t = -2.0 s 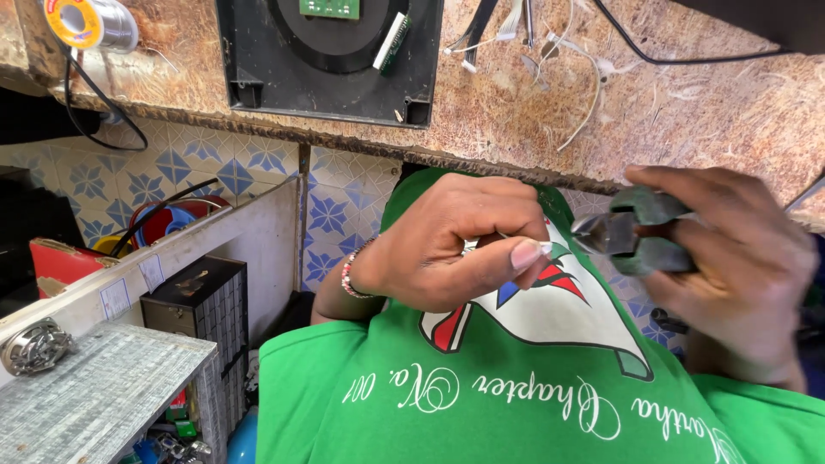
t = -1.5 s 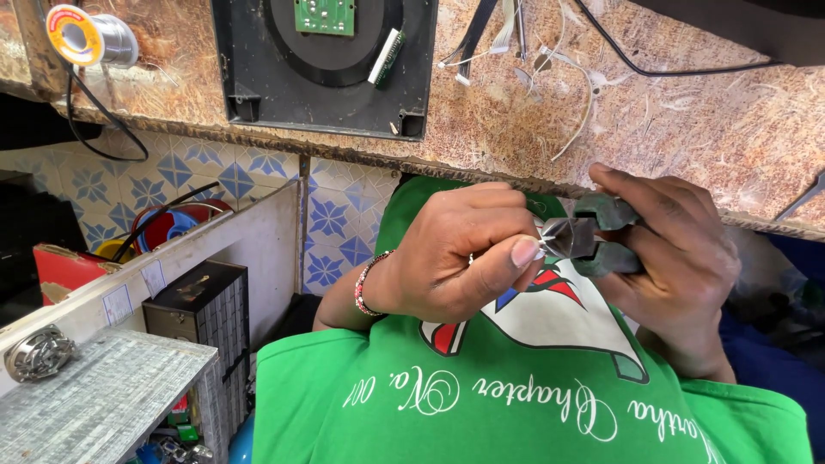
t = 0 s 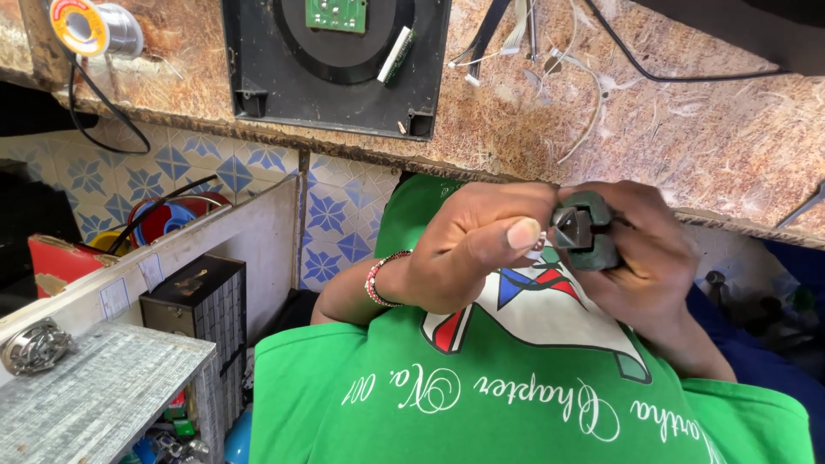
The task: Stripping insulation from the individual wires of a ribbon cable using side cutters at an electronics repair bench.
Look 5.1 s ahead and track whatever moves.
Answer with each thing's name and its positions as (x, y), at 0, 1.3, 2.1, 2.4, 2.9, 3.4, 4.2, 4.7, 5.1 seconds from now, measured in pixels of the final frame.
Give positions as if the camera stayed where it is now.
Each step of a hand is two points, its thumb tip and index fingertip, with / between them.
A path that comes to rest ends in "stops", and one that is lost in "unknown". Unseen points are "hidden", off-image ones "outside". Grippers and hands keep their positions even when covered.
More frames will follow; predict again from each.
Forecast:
green-handled side cutters: (583, 231) (602, 244) (624, 202) (605, 227) (671, 129) (717, 106) stops
white ribbon cable: (539, 240) (558, 248) (544, 235) (552, 243) (525, 203) (525, 183) (652, 111) (667, 152) (666, 166)
left hand: (530, 225)/(502, 256) (550, 242)/(510, 265) (527, 225)/(513, 260) (537, 229)/(507, 267) (499, 208)/(522, 240) (503, 159)/(531, 139) (503, 175)/(516, 153) (536, 184)/(541, 149) (584, 215)/(581, 203)
right hand: (563, 234)/(573, 228) (589, 242)/(613, 247) (583, 207)/(589, 201) (606, 222)/(623, 229) (636, 149)/(655, 156) (604, 187)/(599, 151) (625, 130)/(635, 111) (689, 161)/(683, 153) (710, 155)/(713, 152)

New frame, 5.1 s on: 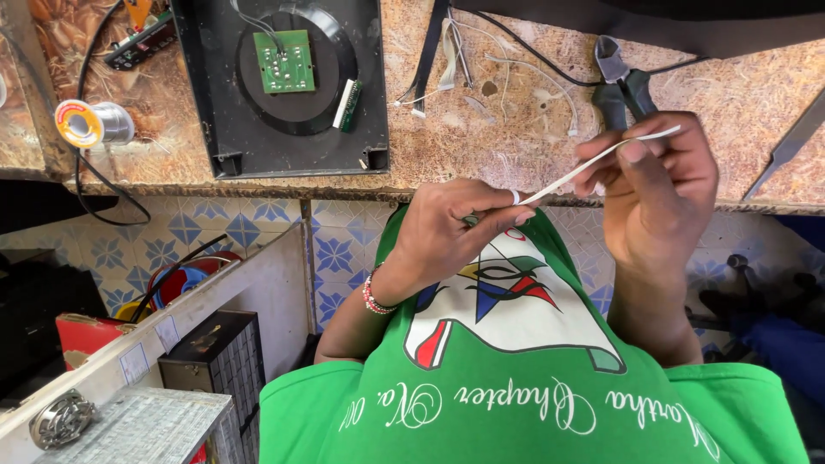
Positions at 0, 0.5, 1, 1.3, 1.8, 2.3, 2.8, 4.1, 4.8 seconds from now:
white ribbon cable: (590, 161) (535, 175) (556, 202) (545, 218) (538, 229) (540, 235) (542, 235) (542, 262) (533, 242)
left hand: (526, 217)/(526, 206) (526, 196)/(527, 181) (543, 214)/(545, 194) (537, 229)/(538, 212) (531, 229)/(526, 222) (532, 233)/(532, 223) (537, 236)/(535, 230) (531, 244)/(538, 243) (523, 232)/(523, 230)
right hand: (626, 145)/(632, 143) (620, 152)/(602, 133) (584, 209)/(593, 195) (551, 217)/(562, 207) (533, 222)/(551, 214) (540, 228)/(551, 225) (541, 225)/(552, 221) (549, 261)/(571, 263) (534, 233)/(547, 224)

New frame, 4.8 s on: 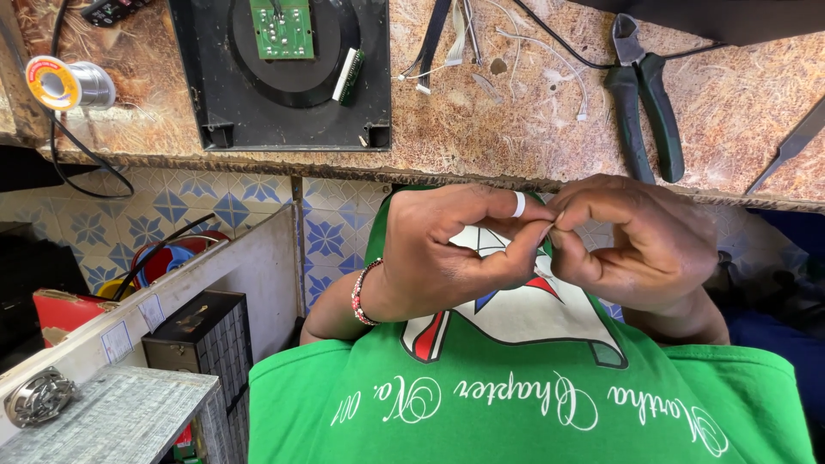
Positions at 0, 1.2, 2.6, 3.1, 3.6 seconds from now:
white ribbon cable: (548, 229) (561, 227) (543, 195) (539, 203) (533, 202)
left hand: (538, 219)/(539, 216) (547, 222)/(552, 203) (529, 200)/(541, 194) (528, 201)/(543, 203) (526, 201)/(527, 224)
right hand: (549, 219)/(562, 211) (571, 221)/(594, 229) (554, 201)/(561, 195) (557, 209)/(555, 200) (621, 157)/(617, 153)

